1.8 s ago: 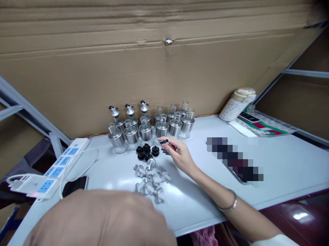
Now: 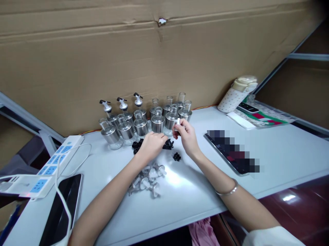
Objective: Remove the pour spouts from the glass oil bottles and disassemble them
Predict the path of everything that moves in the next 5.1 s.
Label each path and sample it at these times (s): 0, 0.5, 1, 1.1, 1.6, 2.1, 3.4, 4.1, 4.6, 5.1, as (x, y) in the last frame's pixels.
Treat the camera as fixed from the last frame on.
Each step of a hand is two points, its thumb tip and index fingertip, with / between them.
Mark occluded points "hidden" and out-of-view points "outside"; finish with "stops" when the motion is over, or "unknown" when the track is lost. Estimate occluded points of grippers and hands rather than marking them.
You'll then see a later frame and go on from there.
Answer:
silver pour spout body: (178, 124) (178, 123) (170, 130) (169, 131) (170, 134) (165, 136) (177, 123) stops
left hand: (164, 140)/(164, 143) (167, 146)/(165, 146) (153, 146)/(155, 145) (152, 145)/(154, 146) (152, 144)/(154, 145) (162, 138)/(161, 137) (163, 154)/(166, 157) (167, 159)/(169, 162) (165, 158)/(169, 161) (166, 159)/(169, 164)
right hand: (175, 125)/(181, 129) (175, 123)/(180, 128) (166, 130)/(169, 135) (164, 133)/(168, 136) (165, 134)/(170, 139) (166, 137)/(169, 142) (177, 120)/(175, 127) stops

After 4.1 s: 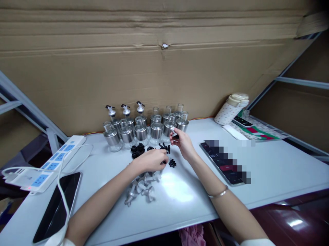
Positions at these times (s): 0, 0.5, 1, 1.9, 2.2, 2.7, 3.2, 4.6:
silver pour spout body: (174, 131) (173, 131) (174, 131) (174, 131) (173, 131) (170, 138) (167, 144) (161, 141)
black ribbed stopper: (176, 137) (175, 137) (176, 137) (176, 137) (175, 137) (174, 141) hidden (166, 142)
left hand: (163, 163)/(164, 167) (161, 163)/(165, 166) (162, 164)/(165, 169) (164, 161)/(171, 161) (169, 160)/(175, 163) (162, 146)/(162, 140) (167, 144)/(160, 145) (160, 136)/(152, 146)
right hand: (173, 128)/(171, 135) (173, 128)/(171, 135) (173, 128)/(171, 135) (173, 128)/(172, 135) (172, 129)/(171, 135) (171, 128)/(168, 138) (171, 129)/(172, 148) (170, 136)/(169, 149)

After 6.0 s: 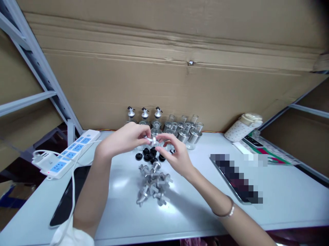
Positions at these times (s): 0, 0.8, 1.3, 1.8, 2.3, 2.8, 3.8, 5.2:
silver pour spout body: (153, 141) hidden hidden (157, 168) stops
glass oil bottle with steel sleeve: (157, 125) (157, 125) (157, 125) (156, 126) (164, 103) (177, 140) (186, 191) (176, 149)
silver pour spout body: (158, 113) (158, 113) (158, 113) (158, 114) (174, 83) (197, 109) (206, 145) (213, 115)
black spout lever: (159, 109) (159, 109) (159, 109) (158, 109) (177, 75) (204, 97) (212, 131) (223, 110)
left hand: (151, 140)/(148, 142) (123, 117)/(120, 119) (132, 119)/(128, 122) (137, 116)/(135, 120) (143, 115)/(143, 112) (191, 156)/(178, 127) (197, 210)/(197, 193) (191, 166)/(187, 153)
right hand: (158, 145)/(157, 139) (142, 209)/(140, 175) (141, 178)/(141, 169) (156, 116)/(158, 108) (168, 86)/(181, 74) (200, 111)/(189, 102) (224, 162)/(191, 155) (206, 110)/(198, 113)

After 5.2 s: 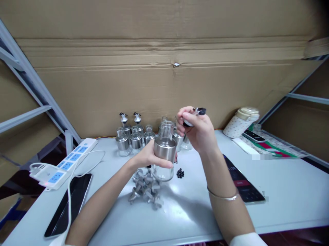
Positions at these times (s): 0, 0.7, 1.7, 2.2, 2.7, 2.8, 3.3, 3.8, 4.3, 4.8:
glass oil bottle with steel sleeve: (164, 152) (151, 135) (149, 131) (151, 128) stops
silver pour spout body: (191, 116) (163, 129) (152, 135) (153, 140) (155, 164) (156, 163) (152, 172) (156, 172) (153, 166) (152, 164)
black spout lever: (200, 111) (161, 129) (152, 134) (148, 136) (150, 147) (151, 150) (154, 163) (158, 164) (170, 154) (171, 156)
left hand: (176, 169)/(174, 156) (159, 140)/(155, 125) (154, 141)/(151, 124) (152, 140)/(148, 130) (155, 175)/(157, 164) (154, 177)/(159, 165) (162, 185)/(157, 174) (165, 183)/(161, 175) (158, 176)/(157, 170) (157, 172)/(154, 165)
right hand: (182, 112)/(177, 115) (165, 131)/(156, 125) (156, 137)/(148, 130) (152, 145)/(155, 138) (156, 175)/(159, 168) (162, 172)/(159, 169) (159, 180)/(156, 169) (159, 179)/(156, 165) (177, 149)/(177, 160) (174, 156)/(174, 158)

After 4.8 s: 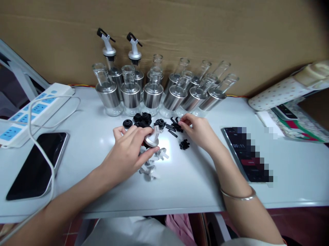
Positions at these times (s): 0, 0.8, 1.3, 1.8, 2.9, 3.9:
silver pour spout body: (153, 138) (156, 142) (159, 142) (158, 144) (150, 140) (152, 141)
left hand: (156, 146)/(152, 135) (148, 148)/(156, 137) (155, 143)/(158, 139) (160, 151)/(159, 146) (147, 141)/(153, 138) (149, 142)/(154, 139)
right hand: (180, 123)/(179, 125) (169, 132)/(164, 135) (166, 133)/(163, 135) (169, 136)/(166, 145) (192, 129)/(190, 132) (192, 138)/(192, 138)

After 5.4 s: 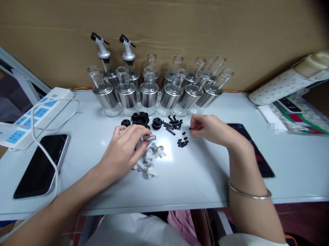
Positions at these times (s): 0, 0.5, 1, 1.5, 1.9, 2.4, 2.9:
right hand: (194, 132)/(193, 130) (194, 133)/(183, 134) (188, 137)/(180, 140) (190, 146)/(182, 140) (187, 147)/(180, 142) (180, 151)/(174, 142) (180, 147)/(175, 148)

